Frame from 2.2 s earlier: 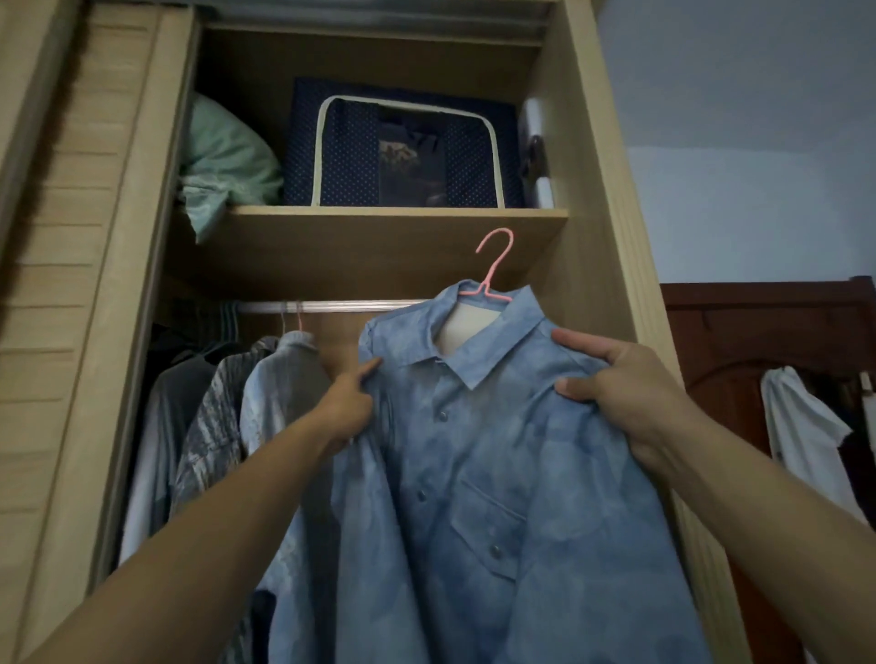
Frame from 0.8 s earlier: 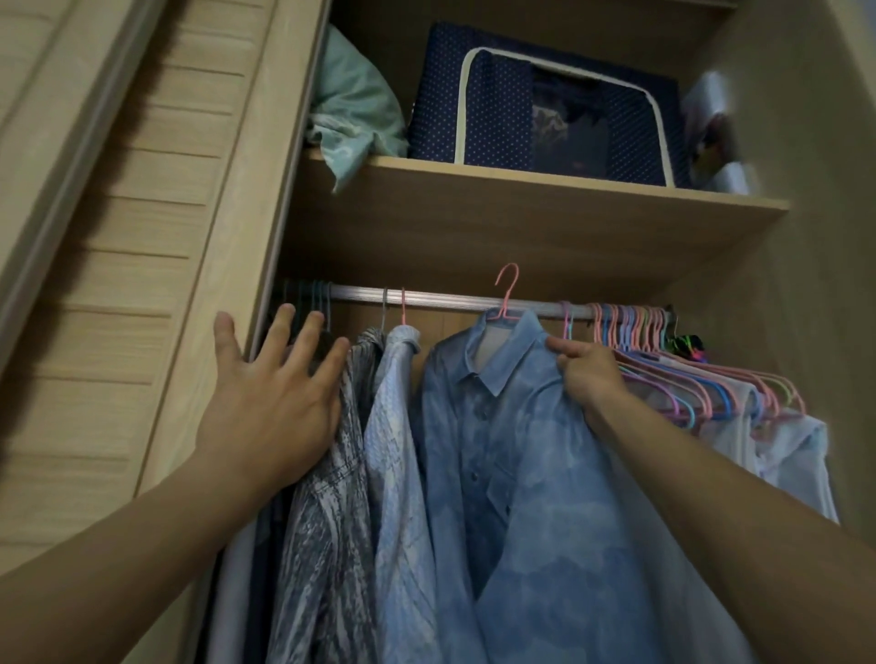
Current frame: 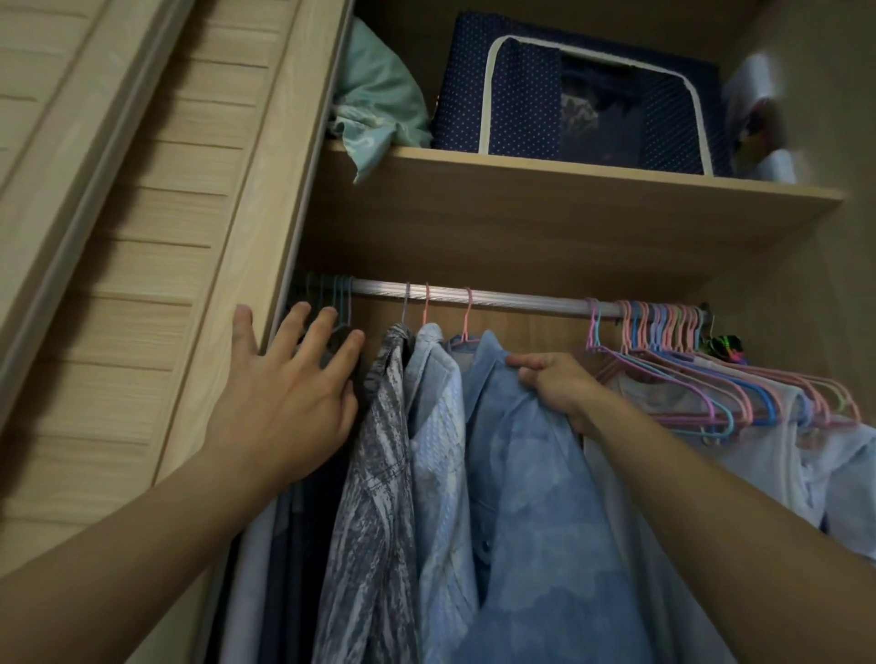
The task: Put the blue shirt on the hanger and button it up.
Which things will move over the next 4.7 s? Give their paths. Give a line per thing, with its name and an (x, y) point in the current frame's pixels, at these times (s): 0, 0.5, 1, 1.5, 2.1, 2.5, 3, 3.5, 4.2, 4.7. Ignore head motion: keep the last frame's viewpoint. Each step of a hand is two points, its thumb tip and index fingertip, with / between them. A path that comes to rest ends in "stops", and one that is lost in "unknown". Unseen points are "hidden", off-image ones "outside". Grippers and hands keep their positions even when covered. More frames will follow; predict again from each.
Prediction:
blue denim shirt: (541, 507) (541, 590) (564, 597) (502, 589) (516, 607) (511, 604) (501, 535) (438, 501) (451, 602) (451, 602)
light pink plastic hanger: (465, 333) (467, 334) (483, 329) (483, 329) (483, 329) (483, 329) (483, 329) (450, 313) (471, 320) hidden
magenta plastic hanger: (643, 383) (643, 383) (643, 383) (643, 383) (643, 383) (643, 383) (621, 386) (597, 382) (596, 427) outside
pale blue patterned shirt: (438, 493) (438, 493) (440, 601) (385, 624) (444, 605) (418, 563) (422, 531) (379, 510) (412, 495) (412, 495)
left hand: (346, 384)/(342, 334) (363, 404)/(348, 370) (447, 655)/(458, 549) outside outside (496, 630)/(451, 589) (504, 446)/(521, 403) (420, 400)/(416, 388) (491, 612)/(481, 565) outside
right hand: (523, 377)/(507, 364) (502, 452)/(521, 366) (644, 539)/(628, 484) (522, 575)/(514, 504) (492, 634)/(466, 542) (558, 483)/(531, 474) (683, 373)/(668, 368) (647, 370)/(639, 362) (668, 481)/(657, 489) outside

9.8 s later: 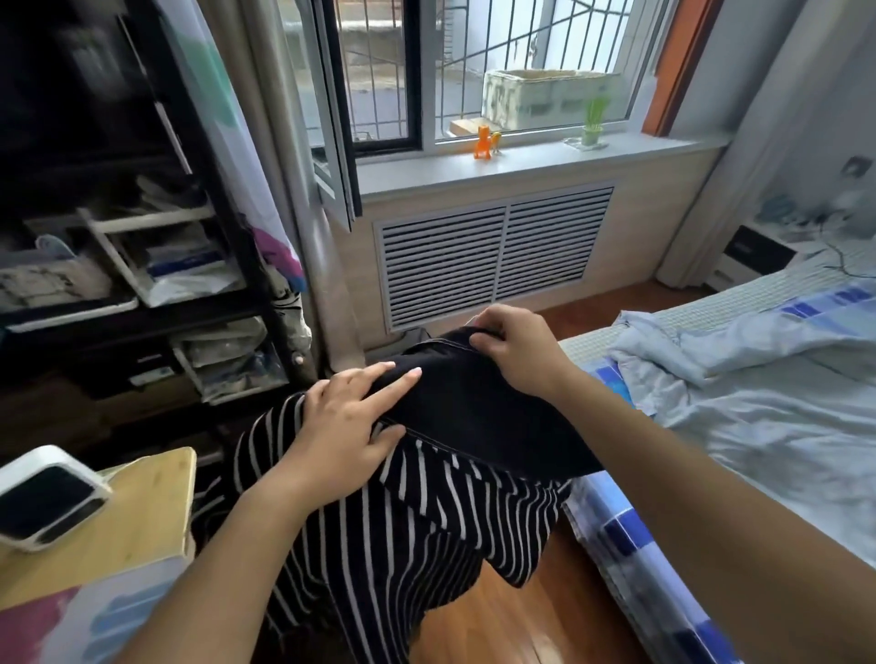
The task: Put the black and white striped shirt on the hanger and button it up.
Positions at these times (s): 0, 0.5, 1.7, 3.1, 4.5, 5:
black and white striped shirt: (424, 479) (420, 502) outside outside outside hidden
left hand: (402, 426)/(417, 366) (437, 403)/(471, 362) outside outside outside outside
right hand: (473, 335)/(473, 330) (524, 417)/(510, 413) unknown

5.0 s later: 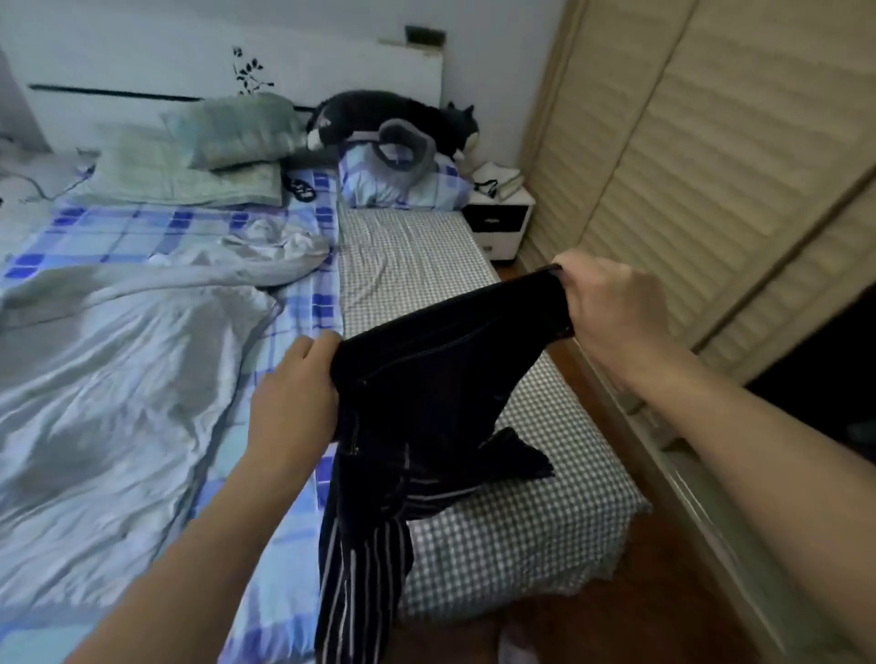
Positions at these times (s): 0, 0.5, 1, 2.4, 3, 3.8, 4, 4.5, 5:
magenta plastic hanger: (453, 345) (453, 345) (453, 345) (453, 345) (446, 353) (491, 328) (507, 371) (478, 392) (485, 383)
black and white striped shirt: (424, 424) (609, 294) (719, 342) (460, 392) (448, 426) (457, 420) (473, 420) (484, 421) (495, 417)
left hand: (326, 375)/(332, 364) outside outside (378, 334)/(372, 332) (422, 406)/(399, 402) (386, 393)/(395, 402) (398, 382)/(382, 385) (443, 422)/(440, 414) (452, 389)/(438, 406)
right hand: (568, 272)/(568, 282) outside outside (474, 307)/(463, 305) (461, 353)/(457, 338) (496, 297)/(494, 310) (490, 342)/(492, 355) (472, 364)/(478, 378) (477, 355)/(478, 370)

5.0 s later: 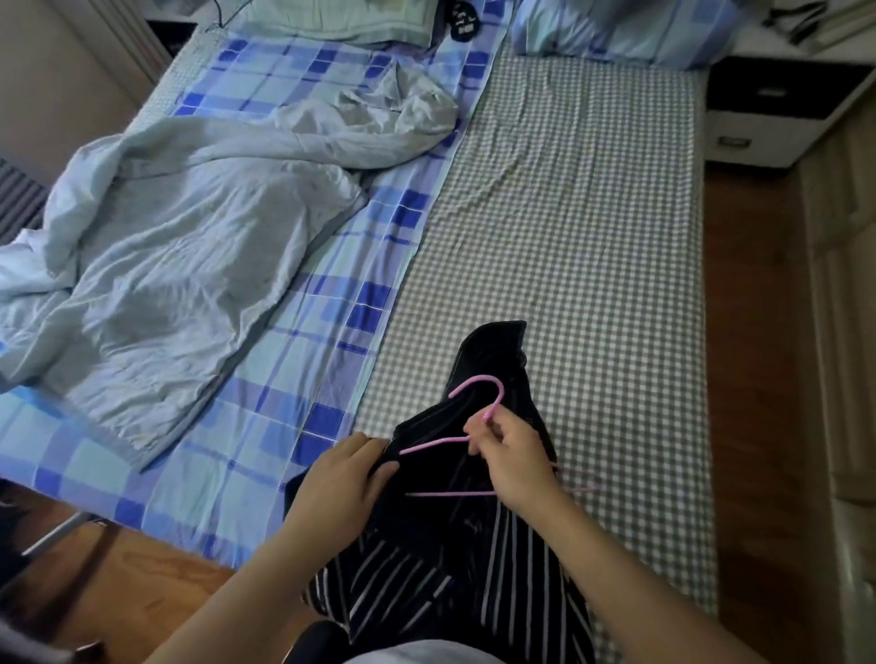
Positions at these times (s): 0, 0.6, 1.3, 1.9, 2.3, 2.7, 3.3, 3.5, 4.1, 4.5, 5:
magenta plastic hanger: (468, 463) (455, 490) (430, 430) (378, 418) hidden hidden hidden hidden hidden hidden hidden
black and white striped shirt: (452, 527) (456, 526) (440, 527) (409, 532) (243, 380) outside (157, 301) (204, 344) (230, 321) outside hidden
left hand: (395, 458)/(389, 457) (352, 506)/(365, 486) (319, 444)/(310, 451) (182, 370)/(182, 383) unknown
right hand: (474, 414)/(465, 438) (499, 378)/(494, 375) (603, 378)/(599, 427) (627, 619)/(577, 591) unknown

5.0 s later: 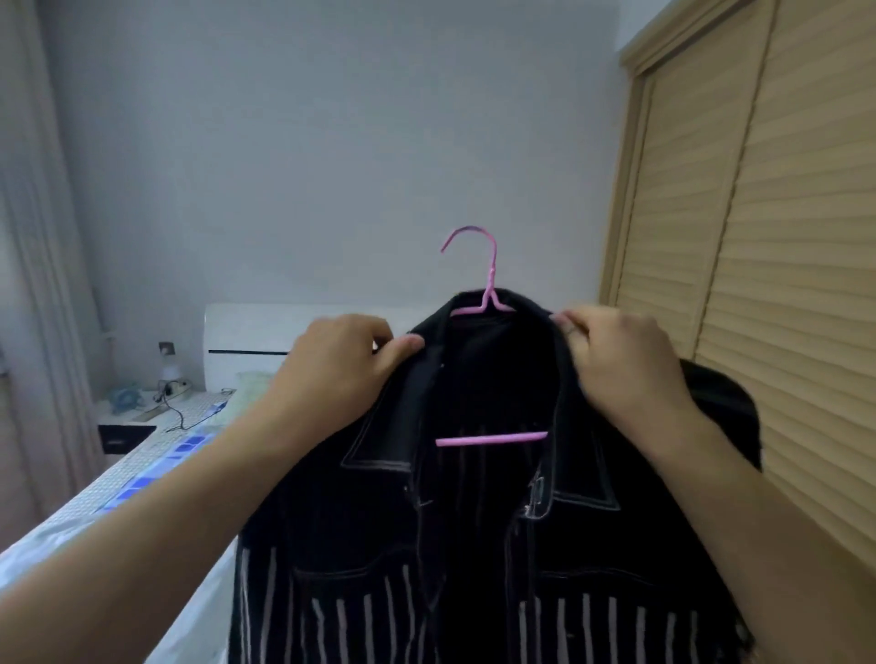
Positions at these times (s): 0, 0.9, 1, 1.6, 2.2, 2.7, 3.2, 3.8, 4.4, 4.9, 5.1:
magenta plastic hanger: (489, 349) (485, 615) (479, 589) (469, 626) stops
black and white striped shirt: (486, 513) outside outside outside outside outside outside outside outside outside outside
left hand: (415, 332)/(383, 368) (429, 616)/(437, 606) (427, 590)/(432, 580) outside outside outside outside outside outside outside outside
right hand: (549, 313)/(551, 322) (518, 600)/(517, 612) (511, 574)/(512, 587) outside/(487, 662) outside outside outside outside outside outside outside

